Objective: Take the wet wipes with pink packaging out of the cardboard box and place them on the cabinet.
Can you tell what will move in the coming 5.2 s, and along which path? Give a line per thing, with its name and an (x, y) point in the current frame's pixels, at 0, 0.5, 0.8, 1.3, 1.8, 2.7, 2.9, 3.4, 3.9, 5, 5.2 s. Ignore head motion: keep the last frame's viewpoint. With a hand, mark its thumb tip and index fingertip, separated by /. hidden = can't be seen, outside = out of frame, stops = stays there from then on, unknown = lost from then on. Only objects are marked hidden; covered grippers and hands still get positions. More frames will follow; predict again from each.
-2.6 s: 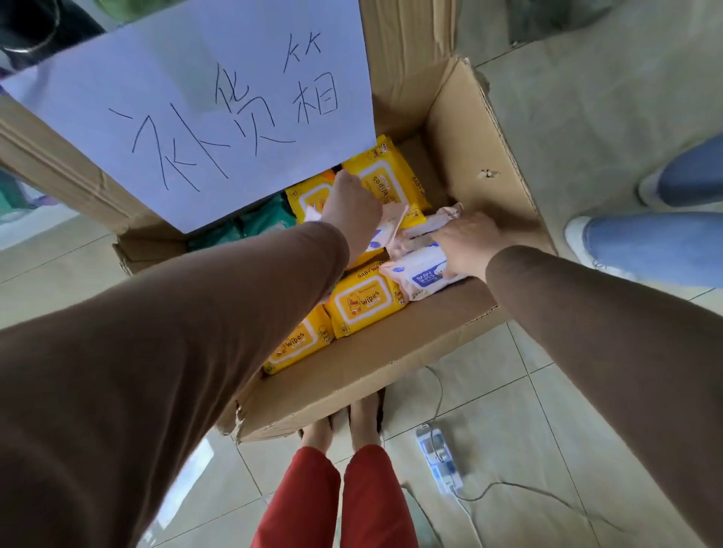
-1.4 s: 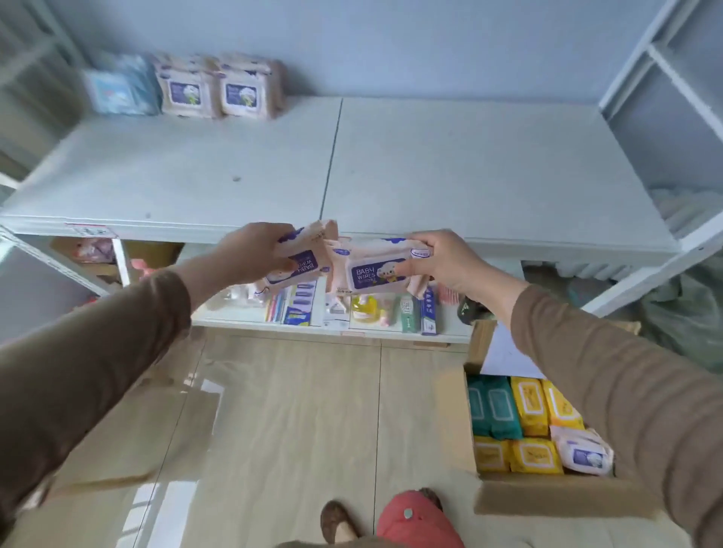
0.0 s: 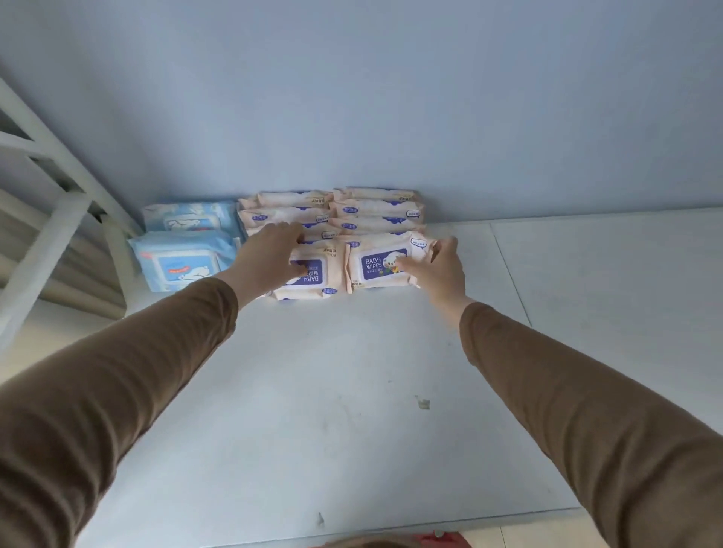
pink wet wipes pack: (307, 271) (306, 265) (308, 266) (284, 252) stops
left hand: (305, 271)/(299, 243) (302, 272)/(295, 238) (316, 293)/(314, 244) (519, 385)/(506, 348) outside outside outside outside outside outside outside
right hand: (396, 261)/(429, 251) (384, 268)/(414, 254) (408, 291)/(436, 276) (601, 393)/(597, 373) outside outside outside outside outside outside outside

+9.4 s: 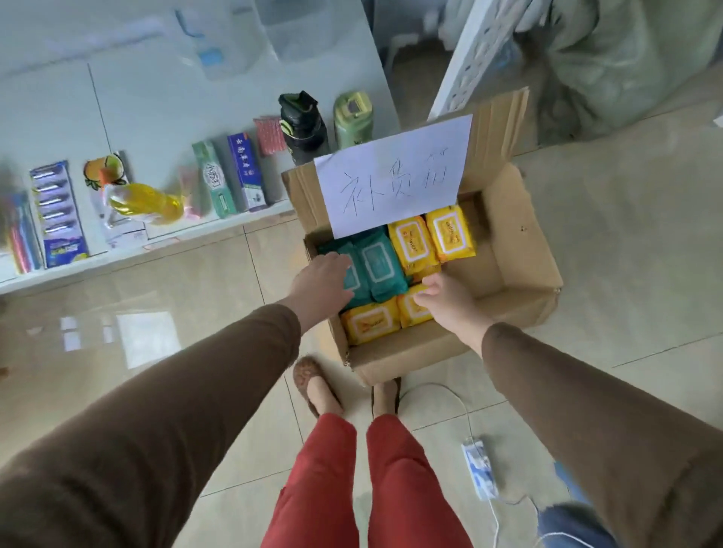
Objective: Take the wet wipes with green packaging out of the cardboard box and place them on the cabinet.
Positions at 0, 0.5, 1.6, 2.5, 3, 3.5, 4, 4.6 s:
green wet wipes pack: (346, 275) (349, 281) (355, 294) outside outside outside outside outside
green wet wipes pack: (380, 263) (379, 262) (410, 280) hidden outside outside outside outside
left hand: (350, 290)/(349, 262) (345, 271)/(364, 256) (333, 302)/(338, 276) outside outside outside outside outside
right hand: (415, 296)/(423, 284) (390, 282)/(400, 279) (414, 303)/(433, 285) unknown

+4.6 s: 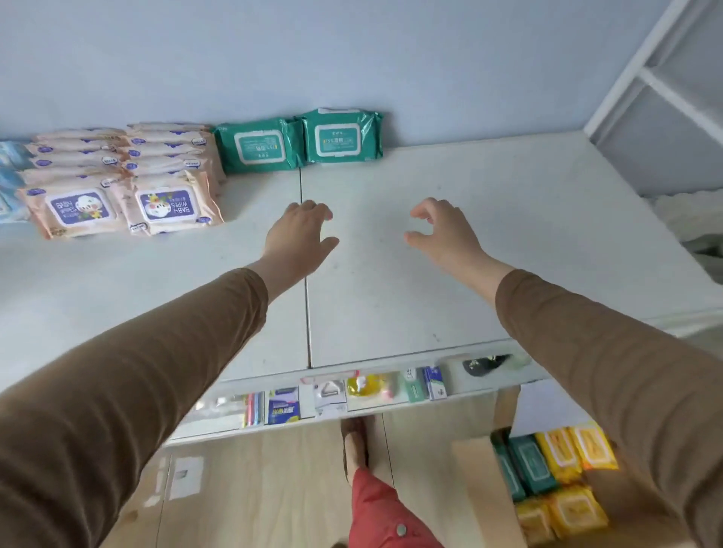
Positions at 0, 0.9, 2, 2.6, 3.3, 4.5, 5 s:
green wet wipes pack: (507, 472) (507, 472) (505, 484) (549, 493) (431, 401) (264, 166) (270, 164)
green wet wipes pack: (532, 462) (532, 462) (526, 461) (593, 490) (536, 357) (343, 153) (341, 151)
left hand: (333, 237)/(328, 217) (570, 487)/(569, 465) (506, 468)/(510, 458) (544, 495)/(546, 475) (423, 418)/(406, 391) (257, 167)/(243, 144) (269, 173)/(261, 135)
right hand: (409, 234)/(413, 216) (615, 488)/(607, 478) (527, 467)/(543, 471) (602, 508)/(607, 491) (564, 369)/(569, 339) (363, 145)/(376, 143) (348, 159)/(364, 147)

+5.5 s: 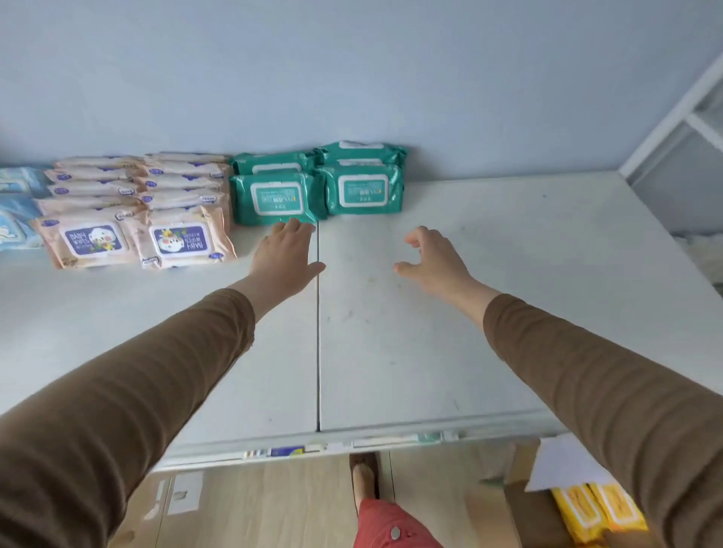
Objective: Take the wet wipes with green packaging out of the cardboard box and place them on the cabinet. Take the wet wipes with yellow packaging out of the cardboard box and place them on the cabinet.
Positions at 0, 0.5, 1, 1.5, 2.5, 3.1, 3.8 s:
yellow baby wipes pack: outside outside outside outside outside (532, 480) (462, 202)
yellow baby wipes pack: outside outside outside outside outside (663, 448) (557, 198)
left hand: (323, 264)/(311, 230) (494, 458)/(485, 402) outside outside outside (549, 509)/(524, 481) (465, 208)/(455, 185)
right hand: (397, 266)/(410, 243) (592, 466)/(590, 441) outside outside outside (718, 476)/(719, 448) (571, 198)/(572, 184)

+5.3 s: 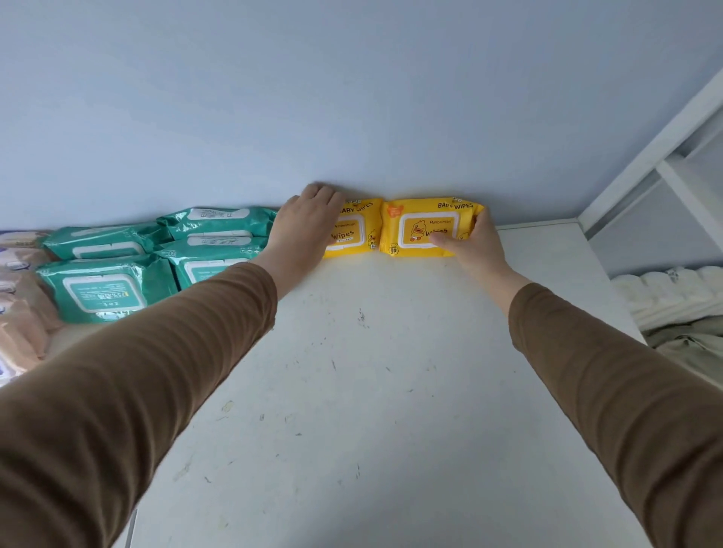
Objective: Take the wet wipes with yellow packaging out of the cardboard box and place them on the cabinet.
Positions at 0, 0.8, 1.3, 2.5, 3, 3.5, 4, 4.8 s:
yellow baby wipes pack: (342, 228) (337, 214) stops
yellow baby wipes pack: (430, 227) (425, 211) stops
yellow baby wipes pack: outside outside outside outside outside outside (329, 544) (342, 251)
yellow baby wipes pack: outside outside outside outside outside outside outside (434, 243)
left hand: (330, 242)/(332, 211) (376, 425)/(376, 376) outside outside outside outside (326, 528)/(316, 481) (348, 252)/(340, 225)
right hand: (428, 237)/(458, 218) (490, 439)/(500, 403) outside outside outside outside outside/(553, 477) (441, 251)/(444, 229)

